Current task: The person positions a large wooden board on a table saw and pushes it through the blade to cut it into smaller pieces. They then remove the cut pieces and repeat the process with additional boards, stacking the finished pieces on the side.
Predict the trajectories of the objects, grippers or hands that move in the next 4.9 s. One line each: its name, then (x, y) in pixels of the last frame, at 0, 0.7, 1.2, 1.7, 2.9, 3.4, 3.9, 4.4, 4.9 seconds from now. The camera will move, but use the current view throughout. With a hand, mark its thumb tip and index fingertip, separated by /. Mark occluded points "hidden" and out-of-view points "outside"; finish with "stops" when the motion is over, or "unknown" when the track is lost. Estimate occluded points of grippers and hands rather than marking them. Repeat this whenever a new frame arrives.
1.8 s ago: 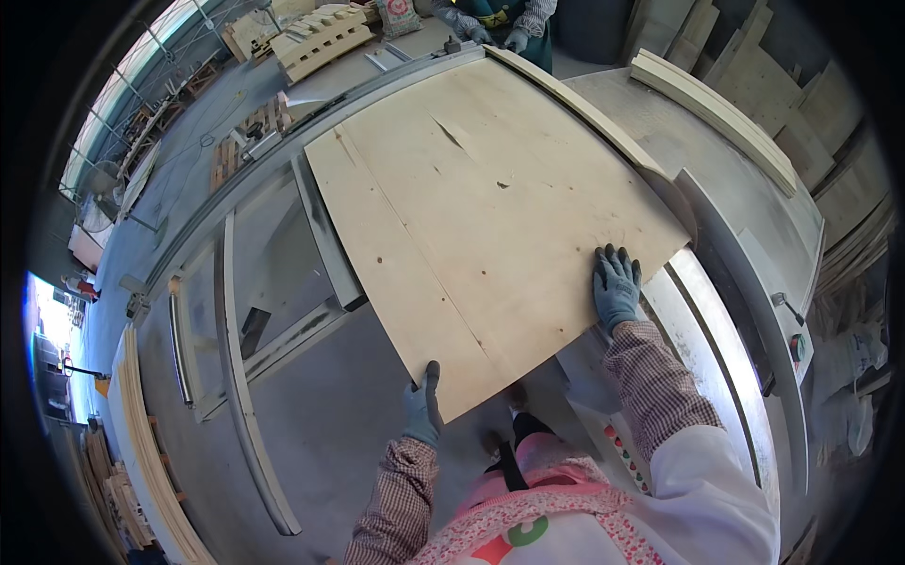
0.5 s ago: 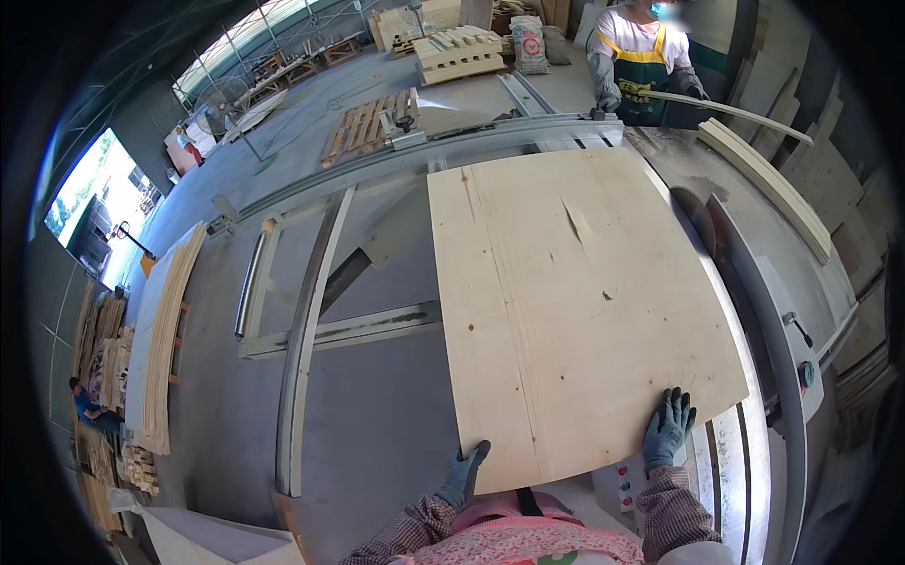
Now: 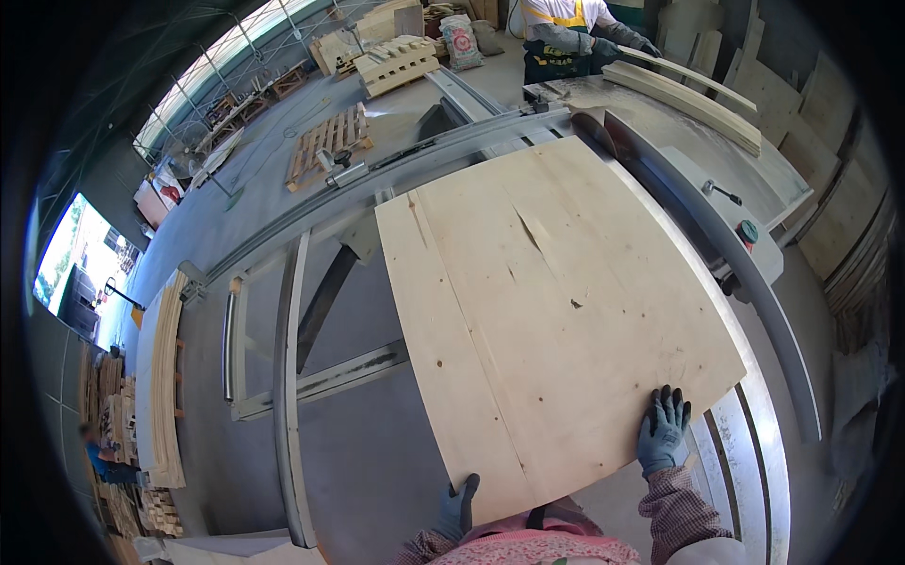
large plywood board: (549, 318) (552, 307) (591, 321) (583, 290) (610, 320) (609, 321) (603, 324) (597, 327) (587, 323)
metal sliding saw table with frame: (379, 290) (380, 284) (421, 316) (412, 282) (412, 282) (409, 337) (404, 334) (398, 332) (393, 331)
left hand: (479, 478)/(469, 471) (480, 467)/(474, 466) (529, 476)/(523, 475) (518, 443)/(513, 442) (547, 474)/(540, 473) (542, 475)/(538, 474) (537, 470)/(532, 467) (535, 469)/(531, 466) (528, 472)/(522, 468)
right hand: (652, 416)/(659, 393) (660, 415)/(665, 389) (690, 410)/(696, 388) (682, 395)/(689, 369) (678, 428)/(691, 403) (675, 424)/(685, 399) (674, 420)/(685, 394) (674, 423)/(686, 394) (664, 427)/(677, 397)

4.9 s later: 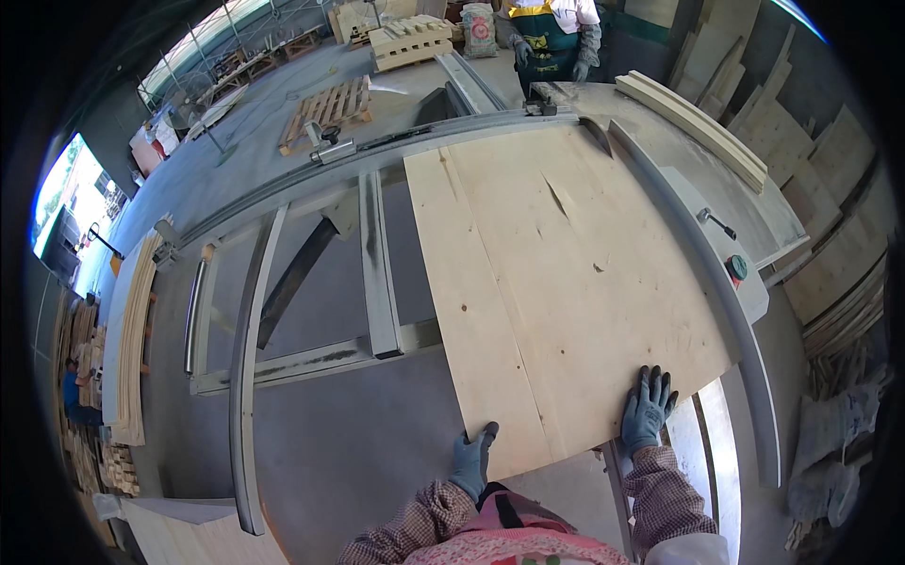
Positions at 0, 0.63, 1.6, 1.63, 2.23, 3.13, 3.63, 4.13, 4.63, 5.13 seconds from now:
large plywood board: (566, 282) (570, 277) (562, 275) (563, 275) (565, 280) (575, 277) (577, 284) (580, 294) (592, 308) (590, 305)
metal sliding saw table with frame: (378, 268) (381, 259) (376, 256) (377, 256) (379, 260) (388, 257) (404, 228) (469, 255) (417, 236) (411, 223)
left hand: (495, 426)/(490, 423) (496, 423)/(486, 423) (496, 421)/(488, 420) (496, 420)/(489, 419) (494, 422)/(487, 417) (500, 410)/(489, 408) (487, 403)/(478, 402) (491, 390)/(489, 391) (495, 401)/(496, 404) (486, 410)/(488, 411)
right hand: (634, 397)/(649, 368) (638, 395)/(652, 366) (638, 392)/(651, 362) (638, 392)/(651, 362) (639, 395)/(654, 367) (639, 378)/(652, 353) (624, 383)/(641, 359) (733, 484)/(743, 477) (762, 469)/(771, 462) (760, 445)/(769, 432)

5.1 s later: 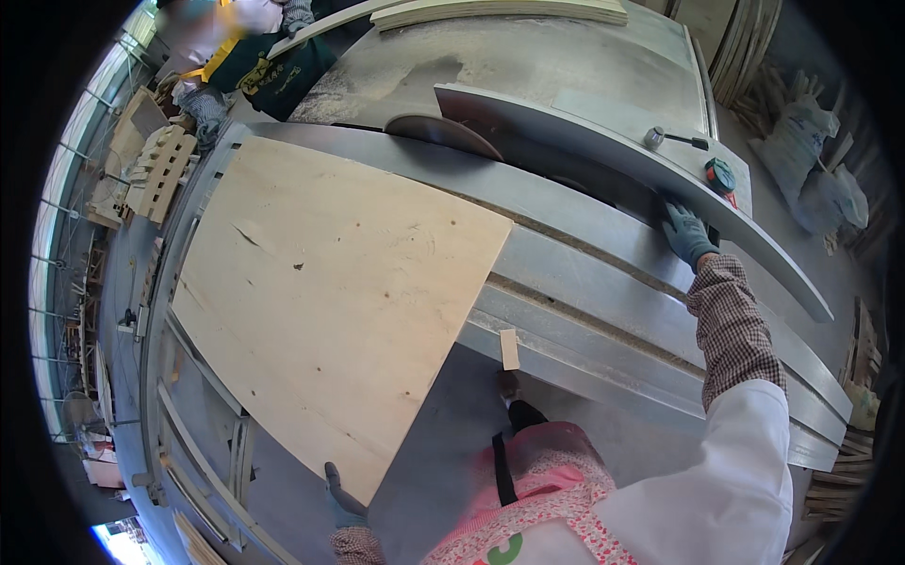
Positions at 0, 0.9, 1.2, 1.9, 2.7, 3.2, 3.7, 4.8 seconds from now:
large plywood board: (334, 294) (288, 327) (291, 324) (360, 420) (482, 456) (543, 407) (536, 379) (421, 341)
metal sliding saw table with frame: (205, 367) (187, 399) (185, 400) (234, 485) (314, 528) (369, 559) (355, 553) (286, 495)
left hand: (327, 465)/(343, 454) (319, 471)/(328, 463) (319, 481)/(328, 477) (431, 545)/(422, 533) outside/(543, 564) (590, 533)/(588, 519) (585, 510)/(579, 500) (500, 474)/(498, 466)
right hand: (670, 226)/(670, 201) (542, 427)/(523, 418) (570, 487)/(560, 470) (527, 420)/(525, 389) (654, 454)/(662, 427) (685, 390)/(693, 359) (677, 368)/(682, 335) (565, 389)/(549, 360)

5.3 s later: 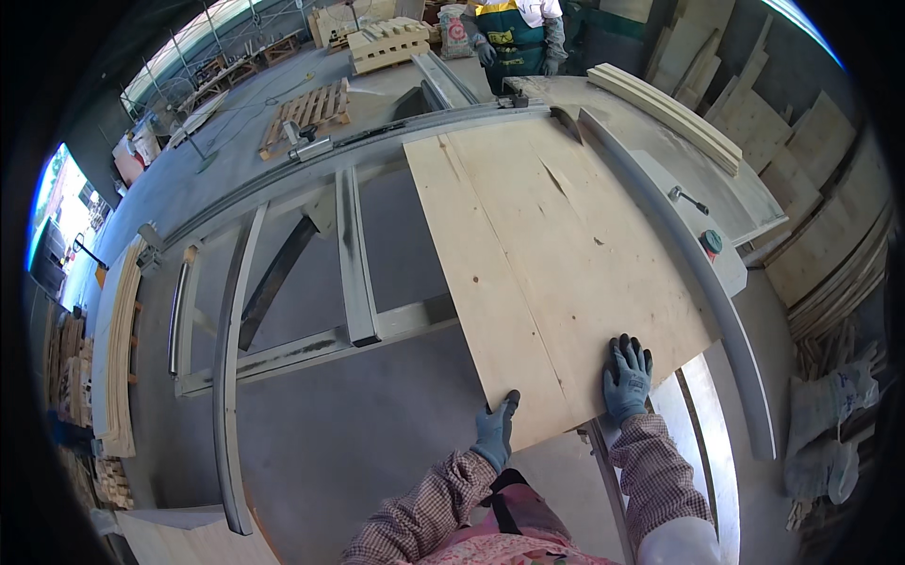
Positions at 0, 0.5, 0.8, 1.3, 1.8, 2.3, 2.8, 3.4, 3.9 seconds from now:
large plywood board: (554, 264) (536, 212) (517, 175) (490, 139) (449, 140) (345, 199) (332, 276) (379, 532) (503, 357)
metal sliding saw table with frame: (353, 260) (359, 207) (362, 172) (359, 135) (336, 131) (252, 180) (234, 244) (238, 458) (316, 280)
left hand: (515, 394)/(510, 393) (499, 326)/(494, 328) (477, 275)/(472, 280) (451, 205)/(447, 214) (421, 209)/(424, 221) (328, 305)/(339, 317) (336, 397)/(348, 395) outside (485, 521)/(486, 517)
right hand: (608, 372)/(616, 341) (588, 304)/(594, 277) (562, 254)/(567, 231) (527, 199)/(533, 180) (497, 196)/(503, 177) (400, 289)/(405, 261) (412, 383)/(416, 357) outside (585, 492)/(596, 457)

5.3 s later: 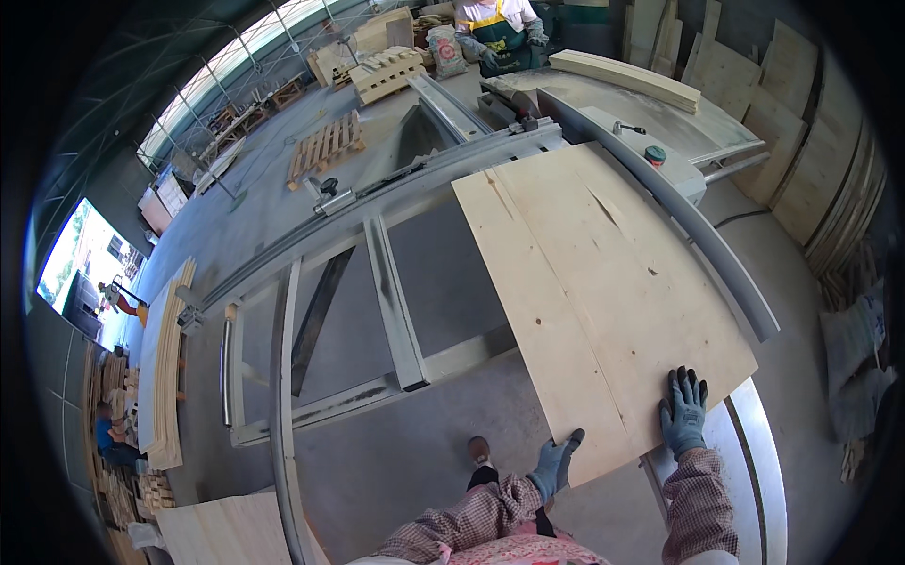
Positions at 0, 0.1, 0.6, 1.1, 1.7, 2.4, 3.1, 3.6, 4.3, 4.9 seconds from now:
large plywood board: (601, 299) (601, 292) (601, 261) (574, 233) (515, 236) (438, 163) (436, 142) (458, 133) (448, 123) (424, 139)
metal sliding saw table with frame: (393, 308) (393, 304) (403, 280) (390, 255) (345, 265) (323, 195) (330, 169) (348, 156) (353, 140) (339, 144)
left hand: (580, 432)/(579, 431) (589, 424)/(588, 424) (598, 388)/(598, 389) (566, 346)/(565, 348) (509, 346)/(509, 347) (430, 226)/(431, 232) (428, 198)/(428, 206) (447, 189)/(444, 200) (442, 166)/(444, 177) (416, 189)/(419, 202)
right hand: (666, 405)/(676, 374) (672, 393)/(682, 362) (662, 358)/(674, 330) (627, 316)/(637, 293) (570, 318)/(579, 293) (478, 206)/(487, 188) (467, 176)/(476, 162) (490, 168)/(498, 156) (484, 153)/(490, 140) (456, 167)/(462, 153)

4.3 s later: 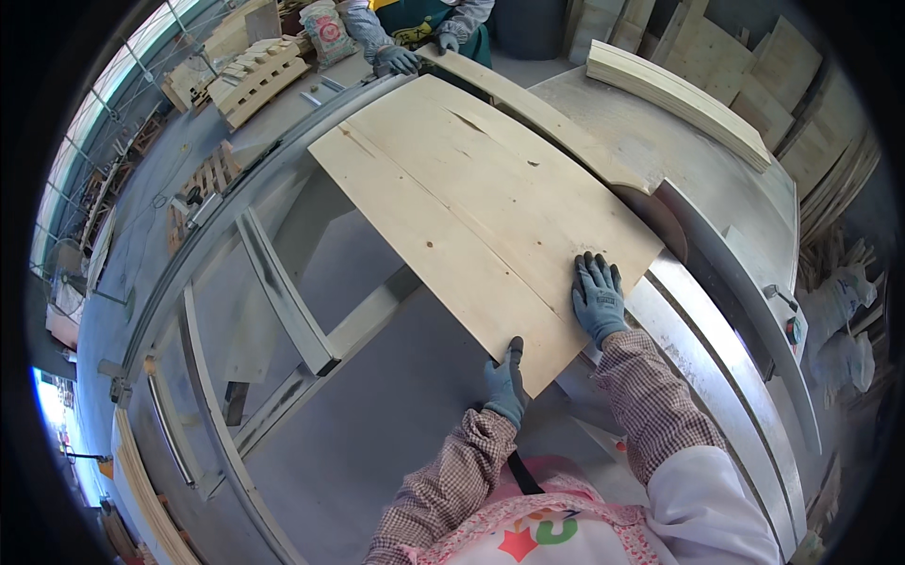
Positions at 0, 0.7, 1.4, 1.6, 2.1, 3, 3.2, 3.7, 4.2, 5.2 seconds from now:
large plywood board: (481, 212) (438, 255) (582, 354) (622, 396) (683, 459) (744, 482) (747, 477) (760, 465) (752, 451) (701, 404)
metal sliding saw table with frame: (283, 292) (251, 289) (345, 397) (404, 459) (493, 544) outside outside outside outside (484, 526)
left hand: (517, 335)/(512, 341) (486, 397)/(485, 401) (616, 489)/(609, 481) (600, 509)/(578, 495) (600, 503)/(571, 498) (695, 508)/(669, 514) (701, 499)/(675, 506) (703, 481)/(679, 489) (696, 467)/(670, 475) (628, 430)/(589, 412)
right hand: (579, 286)/(583, 257) (552, 341)/(556, 309) (664, 419)/(673, 393) (698, 458)/(707, 433) (734, 507)/(743, 488) (769, 513)/(776, 499) (773, 503)/(780, 490) (738, 555)/(760, 528) (735, 544)/(752, 519) (701, 507)/(712, 482)

